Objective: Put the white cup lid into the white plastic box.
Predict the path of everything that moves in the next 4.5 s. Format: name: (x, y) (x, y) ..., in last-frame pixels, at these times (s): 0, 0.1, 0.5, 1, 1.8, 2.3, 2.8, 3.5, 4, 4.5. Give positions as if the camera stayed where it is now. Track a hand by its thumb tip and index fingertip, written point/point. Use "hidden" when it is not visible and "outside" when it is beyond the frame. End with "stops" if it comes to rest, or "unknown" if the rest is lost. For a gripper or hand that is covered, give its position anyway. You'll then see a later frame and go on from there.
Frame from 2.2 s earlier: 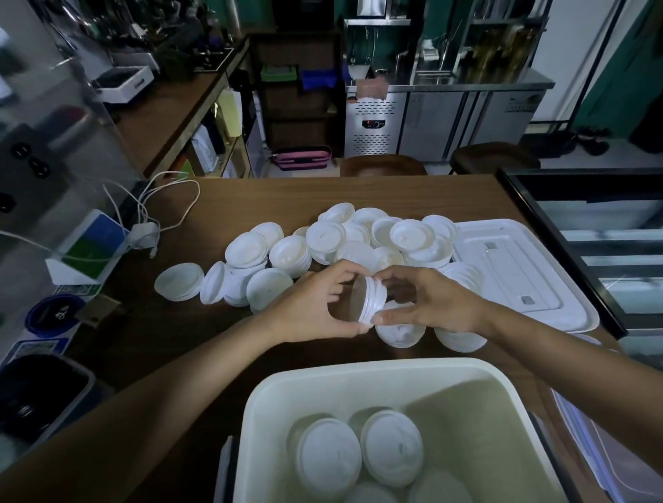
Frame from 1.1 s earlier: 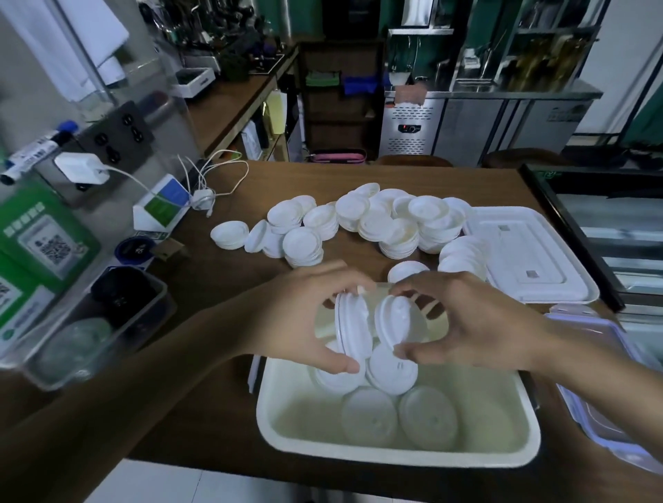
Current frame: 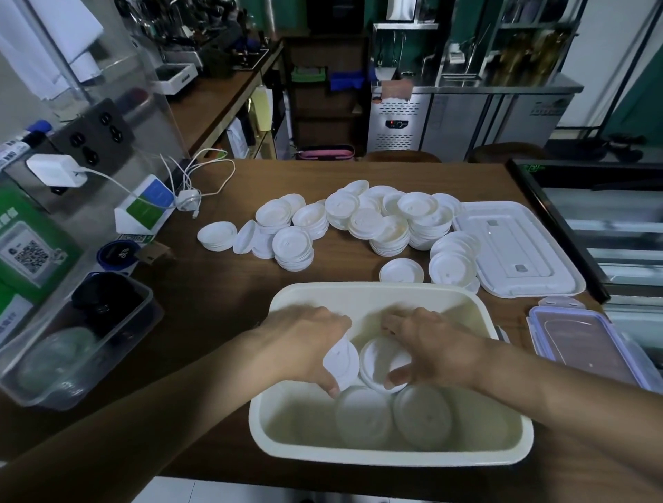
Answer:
stack of white cup lids: (401, 275) (401, 275) (401, 275) (401, 275) (401, 275) (387, 266) (375, 244) (342, 237) (349, 330) (373, 396)
stack of white cup lids: (401, 271) (401, 271) (401, 271) (401, 271) (401, 271) (389, 263) (380, 241) (381, 233) (399, 308) (417, 378)
left hand: (334, 395)/(334, 344) (332, 384)/(326, 347) (324, 363)/(323, 341) (354, 340)/(363, 308) (370, 284)/(382, 256) (382, 288)/(384, 259) (368, 266)/(374, 226) (345, 262)/(355, 206) (358, 364)/(375, 288) (373, 434)/(375, 379)
right hand: (384, 379)/(387, 335) (391, 377)/(388, 338) (385, 364)/(381, 332) (391, 329)/(383, 297) (416, 294)/(406, 254) (395, 281)/(383, 244) (384, 260)/(382, 227) (393, 262)/(385, 210) (411, 343)/(393, 284) (424, 413)/(403, 351)

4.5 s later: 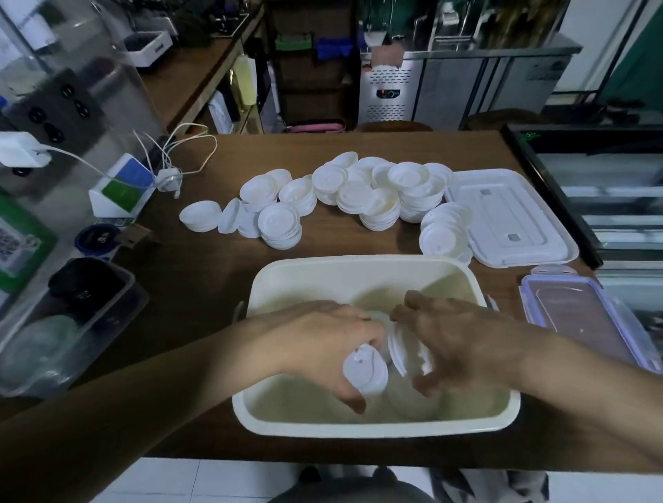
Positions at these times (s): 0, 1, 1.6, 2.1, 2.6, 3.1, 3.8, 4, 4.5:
stack of white cup lids: (365, 370) (358, 397) stops
stack of white cup lids: (409, 351) (415, 386) (420, 389) stops
stack of white cup lids: (279, 221) (279, 221) (280, 221) (280, 221) (291, 219) (313, 213) (338, 218) (341, 223) (349, 229)
white cup lid: hidden hidden hidden hidden hidden (279, 231) (285, 235) (284, 238) (288, 244)
left hand: (364, 408)/(365, 354) (352, 395)/(364, 370) (307, 232)/(308, 218) (287, 230)/(279, 197) (295, 231)/(287, 207) (307, 201)/(303, 187) (283, 248)/(281, 250) (280, 253)/(277, 253) (285, 258)/(286, 244)
right hand: (414, 385)/(393, 325) (410, 383)/(396, 352) (376, 257)/(368, 228) (327, 236)/(324, 217) (329, 237)/(325, 219) (307, 226)/(307, 192) (327, 232)/(329, 198) (332, 238)/(332, 202) (339, 249)/(338, 204)

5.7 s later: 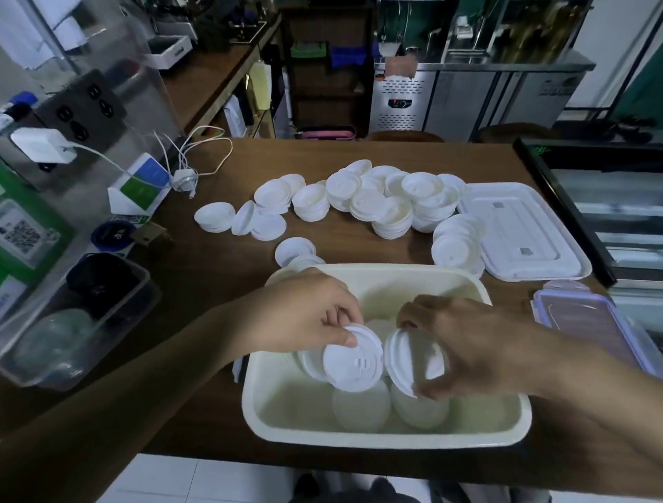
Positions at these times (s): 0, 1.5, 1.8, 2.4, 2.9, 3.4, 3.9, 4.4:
stack of white cup lids: (413, 361) (424, 378) stops
white cup lid: (353, 358) (370, 391) stops
stack of white cup lids: (295, 252) (295, 252) (295, 252) (295, 245) (298, 249) (260, 247) (257, 247) (286, 205)
white cup lid: (307, 262) (307, 262) (307, 262) (307, 262) (307, 262) (307, 262) (295, 248) (340, 208)
left hand: (354, 339)/(358, 330) (341, 293)/(339, 280) (297, 237)/(300, 229) (284, 284)/(318, 246) (301, 263)/(303, 230) (262, 263)/(263, 223) (260, 264)/(257, 225) (281, 239)/(272, 171)
right hand: (416, 393)/(401, 334) (387, 316)/(376, 283) (349, 257)/(343, 232) (336, 265)/(323, 245) (335, 261)/(323, 230) (312, 262)/(288, 221) (305, 264)/(287, 237) (347, 236)/(325, 188)

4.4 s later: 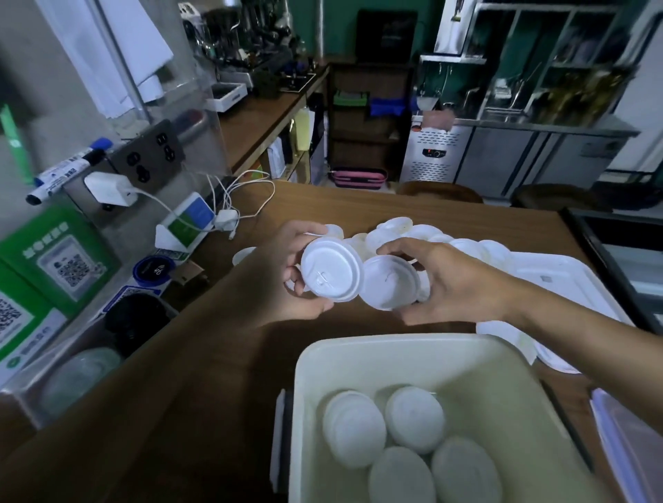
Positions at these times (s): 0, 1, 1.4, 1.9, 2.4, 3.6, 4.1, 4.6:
stack of white cup lids: (331, 270) (411, 475) (407, 483) (399, 483) stops
white cup lid: (388, 282) (487, 449) (461, 469) (460, 474) (466, 472) stops
white cup lid: (280, 266) (280, 266) (280, 266) (280, 266) (280, 266) (282, 266) (289, 271) (308, 287)
left hand: (327, 312)/(323, 239) outside/(419, 449) (397, 501)/(424, 457) (401, 486)/(412, 450) (413, 469)/(410, 434) (293, 278)/(284, 254) (298, 282)/(292, 268) (304, 293)/(305, 286)
right hand: (395, 315)/(376, 262) (520, 481)/(472, 417) outside/(446, 431) outside/(442, 440) (459, 499)/(443, 424) (353, 292)/(355, 273) (357, 275)/(356, 252) (362, 262)/(359, 265)

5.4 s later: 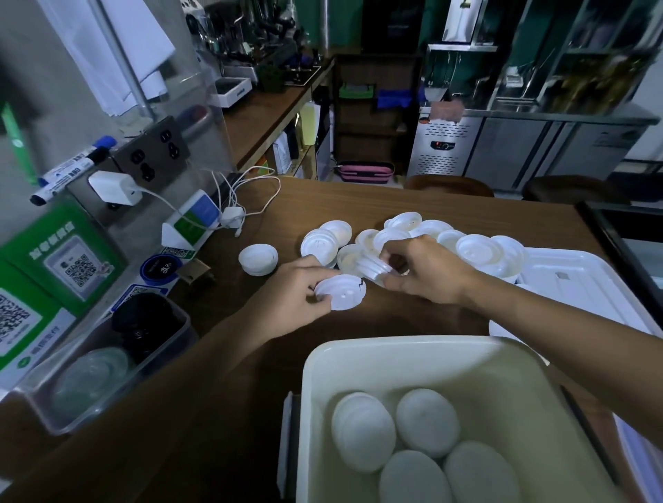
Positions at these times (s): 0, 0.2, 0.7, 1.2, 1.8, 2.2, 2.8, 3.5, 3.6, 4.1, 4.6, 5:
white cup lid: (341, 291) (349, 283) (407, 359) (398, 448) (402, 459) (406, 469) (404, 480) stops
stack of white cup lids: (374, 269) (390, 271) (455, 315) (500, 460) (482, 470) (483, 482) (477, 477) (481, 487) stops
left hand: (328, 297)/(349, 272) (333, 286)/(348, 247) (395, 360)/(414, 328) (397, 447)/(426, 438) (404, 450)/(430, 442) (409, 458)/(429, 446) (417, 465)/(422, 446) (427, 477)/(428, 449) (436, 463)/(441, 435) (457, 339)/(459, 329) (459, 327)/(461, 314) (503, 357)/(534, 305)
right hand: (380, 279)/(389, 275) (403, 284)/(406, 279) (484, 333)/(477, 325) (524, 457)/(499, 447) (495, 440)/(502, 453) (487, 482)/(466, 457) (481, 437)/(465, 433) (483, 444)/(469, 426) (479, 433)/(460, 400) (526, 352)/(523, 331) (532, 332)/(538, 305) (525, 360)/(557, 305)

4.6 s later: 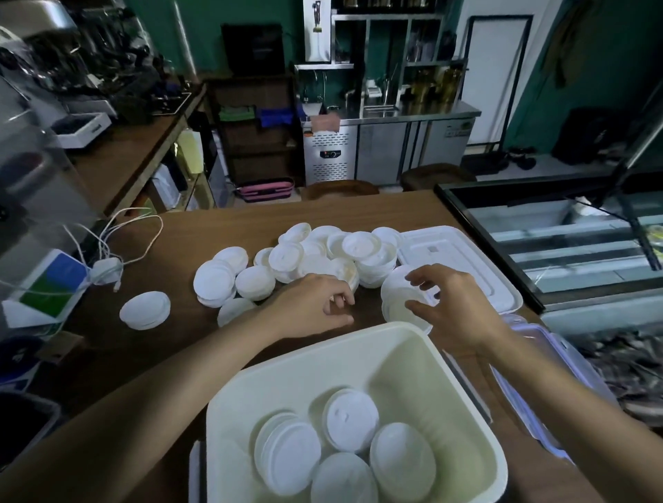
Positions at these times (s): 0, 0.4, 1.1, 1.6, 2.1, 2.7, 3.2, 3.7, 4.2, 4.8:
stack of white cup lids: (406, 306) (402, 304) (390, 307) (372, 308) (351, 301) (305, 306) (299, 434) (338, 488) (344, 496) (349, 495)
stack of white cup lids: (402, 284) (402, 284) (417, 300) (387, 297) (368, 287) (365, 302) (363, 444) (355, 441) stops
left hand: (352, 320)/(351, 307) (394, 333)/(409, 281) (393, 333)/(404, 292) (372, 335)/(376, 294) (356, 328)/(358, 286) (324, 341)/(323, 276) (325, 466)/(314, 392) outside/(363, 453) outside/(349, 457) outside/(361, 451)
right hand: (409, 305)/(408, 281) (411, 330)/(426, 276) (399, 334)/(410, 279) (380, 332)/(381, 296) (374, 321)/(367, 282) (369, 325)/(359, 269) (368, 444)/(334, 364) (355, 460)/(335, 392) (366, 436)/(328, 387) (364, 428)/(341, 401)

